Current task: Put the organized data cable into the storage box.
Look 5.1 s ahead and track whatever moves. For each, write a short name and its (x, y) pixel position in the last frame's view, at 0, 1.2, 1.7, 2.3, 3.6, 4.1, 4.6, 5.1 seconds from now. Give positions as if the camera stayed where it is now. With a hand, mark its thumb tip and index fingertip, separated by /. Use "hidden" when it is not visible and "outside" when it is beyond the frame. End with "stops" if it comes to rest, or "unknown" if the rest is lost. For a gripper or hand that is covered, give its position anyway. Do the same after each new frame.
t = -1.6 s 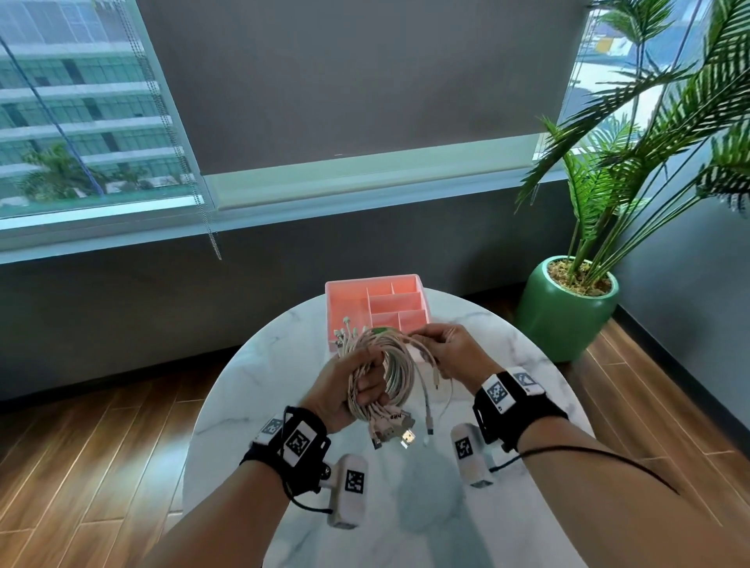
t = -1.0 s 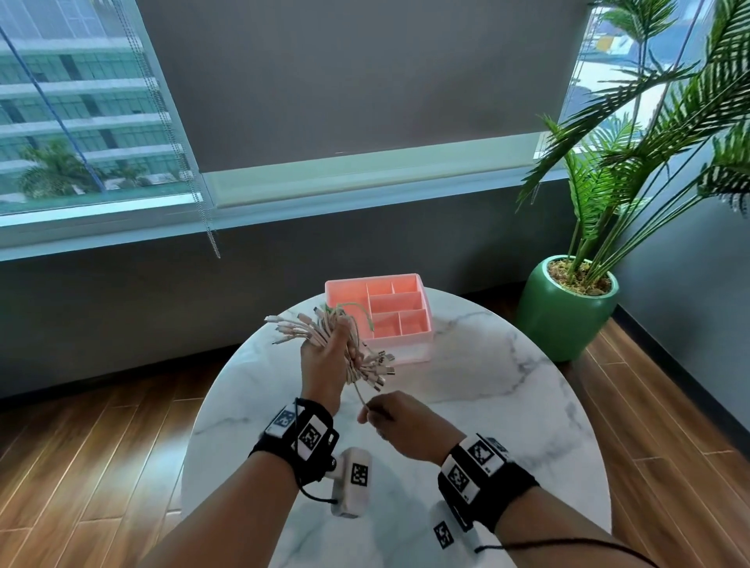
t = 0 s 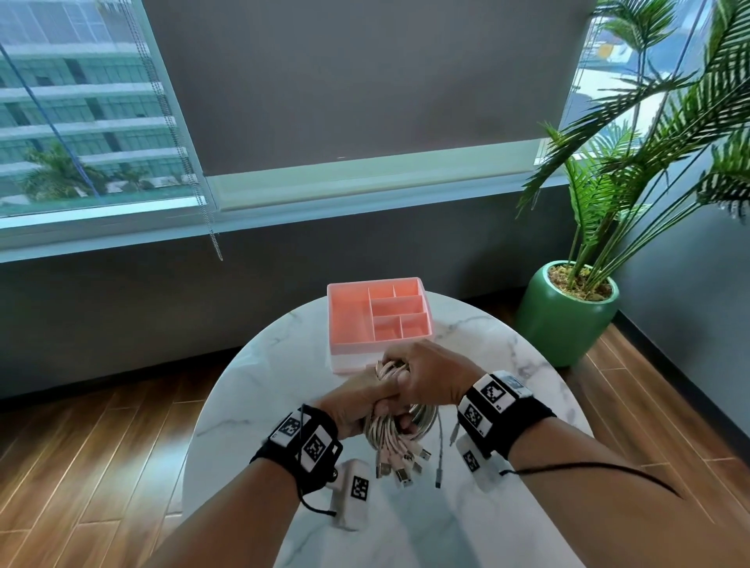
coiled bundle of white data cables: (398, 419) (404, 392) (407, 403) (406, 411) (375, 404) (348, 405) (322, 406) (329, 405)
translucent white storage box drawer: (370, 361) (370, 361) (370, 361) (370, 361) (370, 361) (370, 361) (370, 361) (384, 343)
left hand: (411, 379)/(418, 394) (400, 391)/(397, 377) (385, 396)/(389, 388) (405, 389)/(407, 372) (361, 392)/(364, 386) (333, 394)/(334, 389) (304, 399)/(305, 393) (311, 398)/(312, 393)
right hand: (384, 397)/(389, 380) (391, 364)/(401, 362) (383, 379)/(398, 378) (379, 344)/(393, 377) (387, 370)/(380, 384) (374, 367)/(351, 386) (390, 363)/(386, 364) (378, 351)/(378, 359)

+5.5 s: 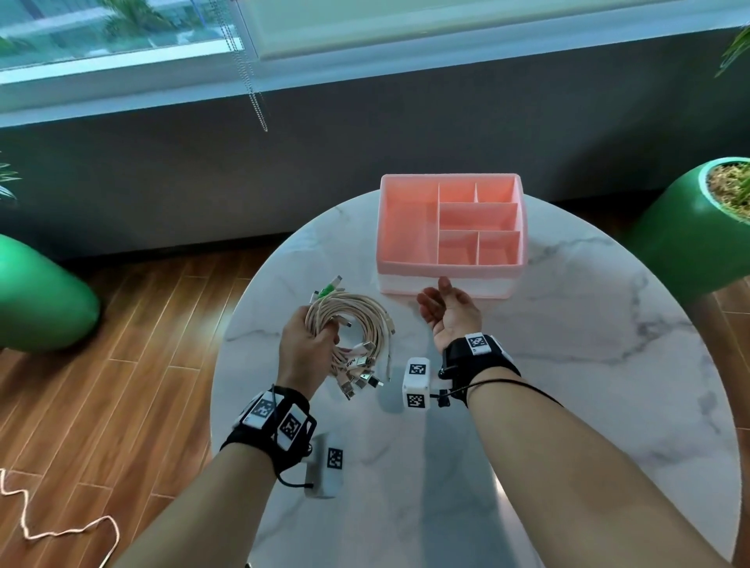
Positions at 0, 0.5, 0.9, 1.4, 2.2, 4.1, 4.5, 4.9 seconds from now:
coiled bundle of white data cables: (353, 335) (343, 336) (342, 337) (358, 328) (355, 329) (453, 313) (440, 305) (438, 308)
translucent white storage box drawer: (448, 287) (444, 285) (445, 285) (448, 285) (446, 295) (445, 319) stops
left hand: (331, 322)/(333, 315) (323, 325)/(324, 318) (322, 325)/(324, 317) (336, 315)/(337, 308) (332, 316)/(335, 308) (436, 306)/(434, 307) (435, 297)/(424, 306) (429, 308)/(408, 317)
right hand: (439, 278)/(443, 289) (438, 292)/(442, 288) (454, 294)/(462, 295) (454, 295)/(519, 281) (456, 319)/(510, 308) (514, 345)/(505, 343) (451, 333)/(449, 314) (452, 333)/(443, 318)

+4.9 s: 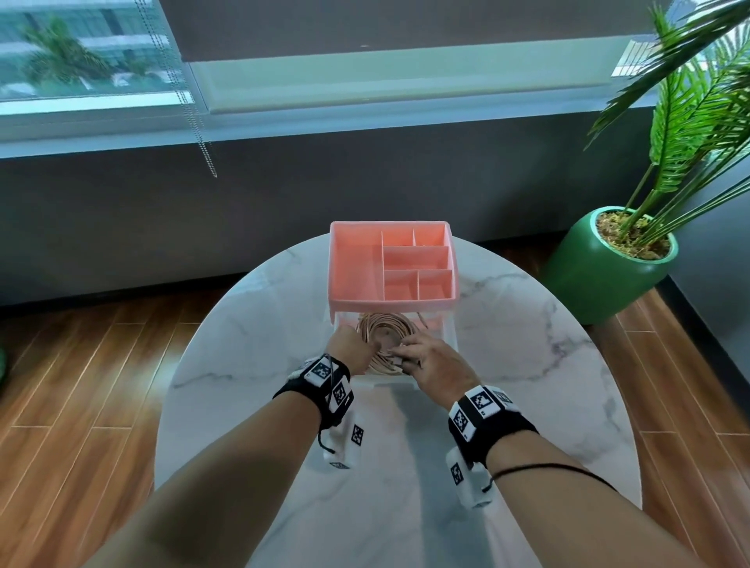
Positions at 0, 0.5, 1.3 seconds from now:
left hand: (379, 341)/(360, 350) (375, 380)/(371, 356) (322, 392)/(323, 377)
right hand: (400, 362)/(392, 349) (402, 383)/(396, 349) (419, 385)/(417, 344)

